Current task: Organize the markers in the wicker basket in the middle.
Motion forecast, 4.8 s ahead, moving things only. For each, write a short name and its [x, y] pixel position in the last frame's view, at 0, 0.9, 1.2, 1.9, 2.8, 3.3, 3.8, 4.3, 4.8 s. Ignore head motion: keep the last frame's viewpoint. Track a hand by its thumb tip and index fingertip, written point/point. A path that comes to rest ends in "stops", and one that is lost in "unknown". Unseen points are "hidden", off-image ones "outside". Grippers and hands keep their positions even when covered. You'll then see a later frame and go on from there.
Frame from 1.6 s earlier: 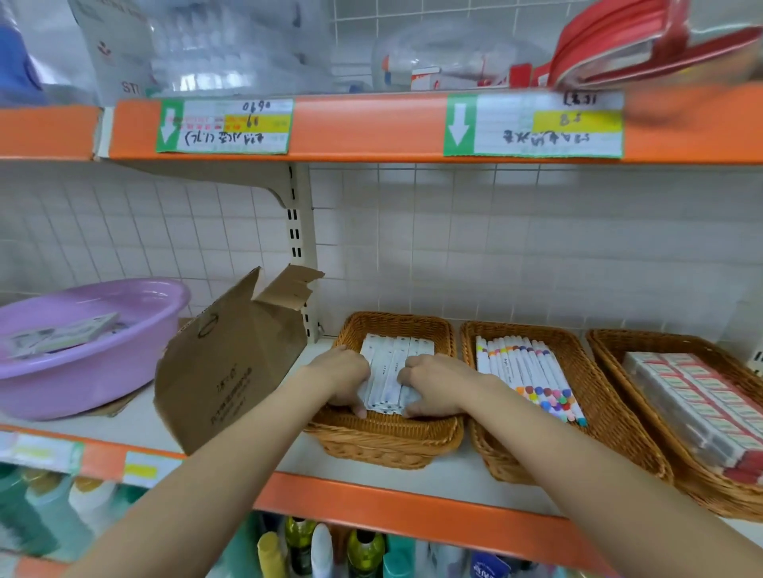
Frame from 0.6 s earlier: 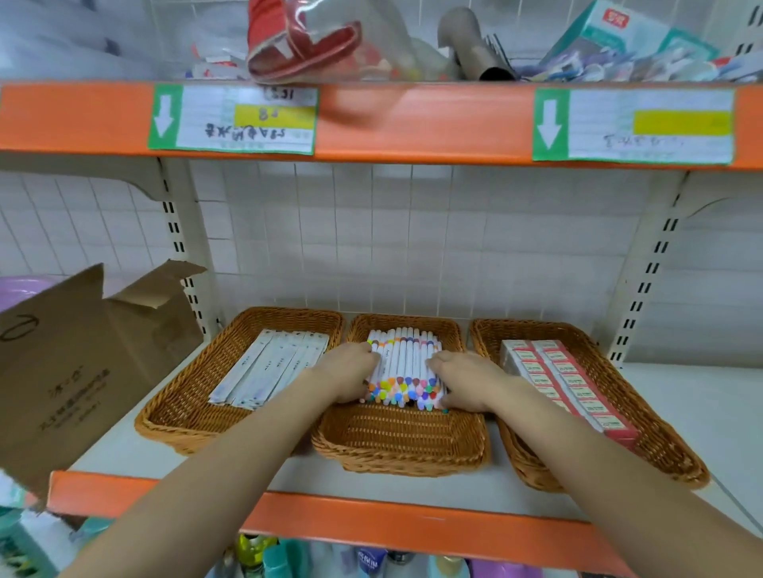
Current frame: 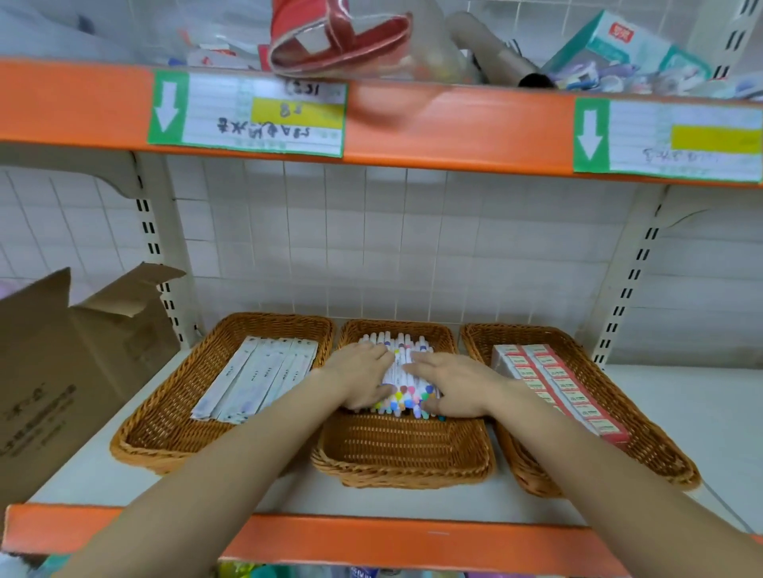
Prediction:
left hand: [401, 383]/[395, 349] [405, 397]/[407, 359] [388, 394]/[385, 347] [413, 404]/[417, 351] [399, 406]/[388, 352] [400, 410]/[391, 355] [412, 409]/[406, 344] [384, 403]/[376, 336] [388, 385]/[376, 346]
right hand: [418, 399]/[400, 357] [413, 403]/[415, 372] [418, 405]/[406, 363] [418, 403]/[407, 360] [412, 399]/[406, 361] [409, 393]/[403, 358] [434, 416]/[413, 350] [403, 385]/[382, 344] [425, 396]/[413, 361]

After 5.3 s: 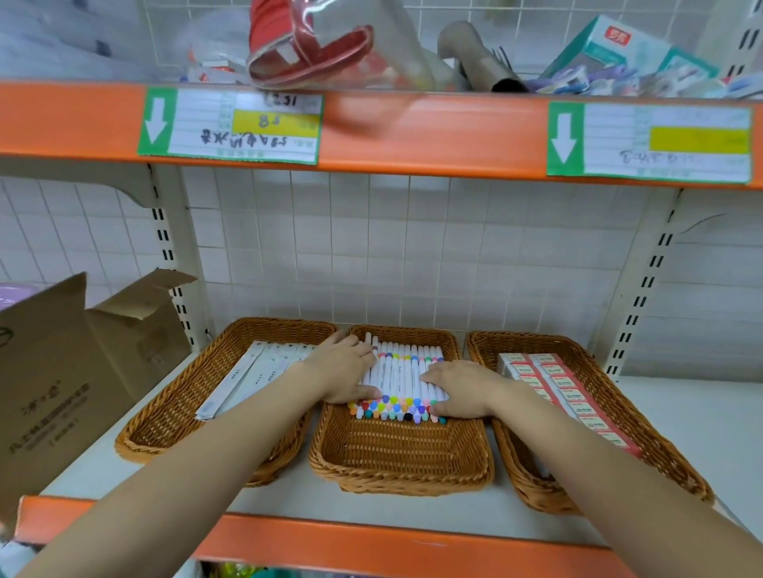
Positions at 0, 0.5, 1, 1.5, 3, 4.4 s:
left hand: [387, 391]/[378, 349] [375, 398]/[378, 355] [357, 406]/[364, 360] [373, 400]/[380, 362] [373, 392]/[366, 358] [361, 405]/[384, 364]
right hand: [426, 405]/[416, 368] [429, 411]/[417, 367] [439, 415]/[430, 373] [423, 403]/[416, 368] [415, 404]/[408, 369] [426, 410]/[410, 368]

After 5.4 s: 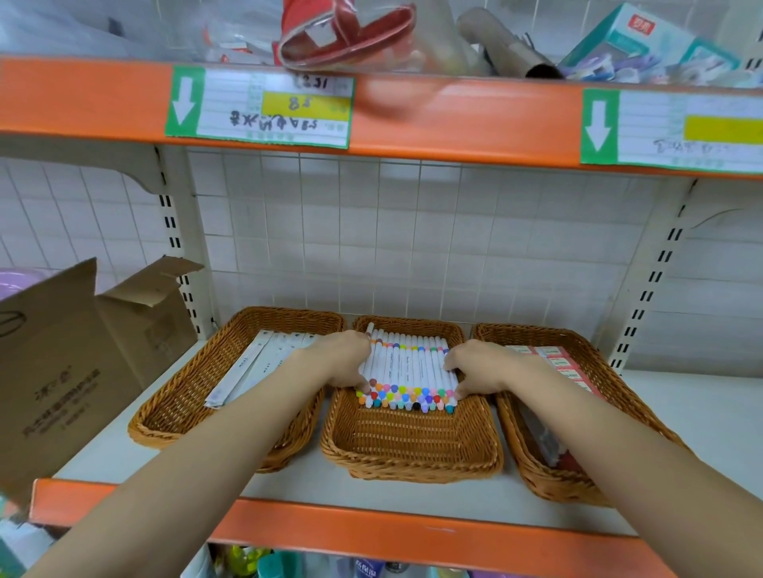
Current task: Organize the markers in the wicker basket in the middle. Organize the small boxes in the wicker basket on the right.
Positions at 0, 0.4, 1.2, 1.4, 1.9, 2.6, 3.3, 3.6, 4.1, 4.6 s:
left hand: [374, 386]/[366, 350] [388, 385]/[373, 338] [380, 391]/[387, 347] [381, 390]/[388, 347] [394, 386]/[395, 351] [403, 404]/[398, 354] [380, 398]/[392, 344] [367, 397]/[368, 355] [368, 377]/[366, 351] [440, 371]/[427, 376]
right hand: [450, 395]/[450, 373] [434, 398]/[430, 366] [436, 395]/[434, 364] [435, 394]/[432, 362] [415, 397]/[414, 359] [413, 408]/[407, 357] [443, 406]/[427, 357] [430, 396]/[421, 358] [427, 387]/[422, 361] [504, 380]/[495, 364]

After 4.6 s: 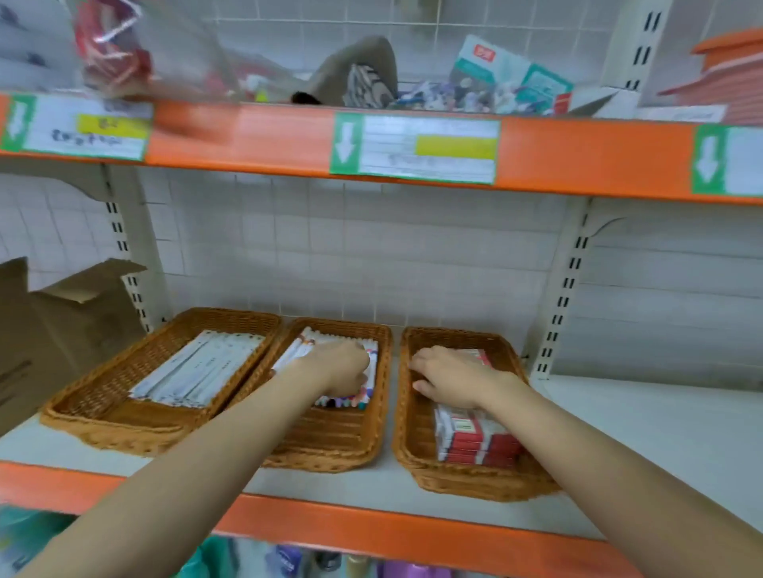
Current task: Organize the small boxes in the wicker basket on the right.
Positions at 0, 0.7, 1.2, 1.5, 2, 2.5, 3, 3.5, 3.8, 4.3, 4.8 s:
left hand: [356, 370]/[347, 375] [448, 362]/[435, 354] [459, 369]/[433, 351] [459, 369]/[444, 356] [458, 376]/[451, 378] [459, 388]/[472, 392] [466, 402]/[478, 402] [474, 432]/[475, 410] [455, 438]/[444, 408] [453, 433]/[445, 415] [480, 446]/[455, 414]
right hand: [412, 379]/[412, 364] [481, 369]/[477, 372] [464, 364]/[466, 361] [464, 366]/[466, 360] [475, 373]/[465, 383] [483, 398]/[468, 399] [479, 415]/[467, 409] [478, 451]/[474, 406] [483, 453]/[485, 405] [492, 455]/[494, 403] [482, 452]/[493, 400]

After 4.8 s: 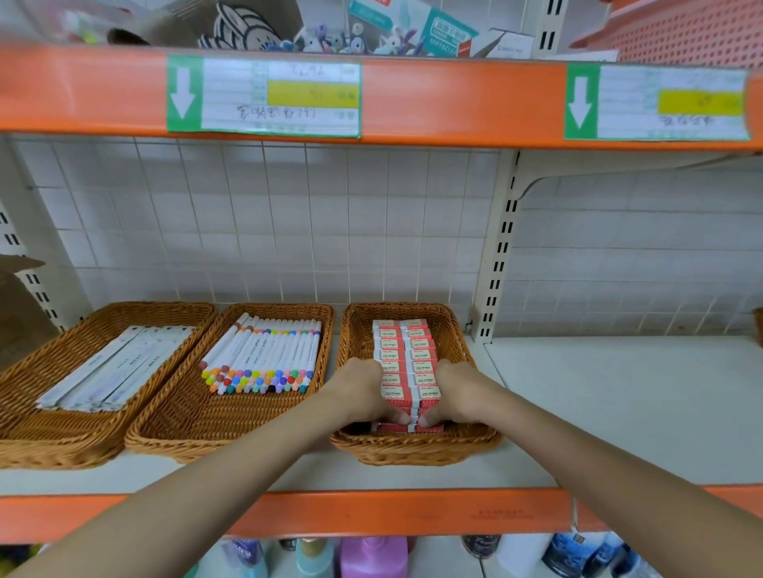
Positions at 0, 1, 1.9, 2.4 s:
left hand: [412, 415]/[390, 386] [406, 353]/[387, 351] [386, 314]/[364, 311] [383, 331]/[376, 337]
right hand: [416, 421]/[429, 369] [413, 375]/[410, 365] [409, 329]/[425, 315] [409, 338]/[417, 324]

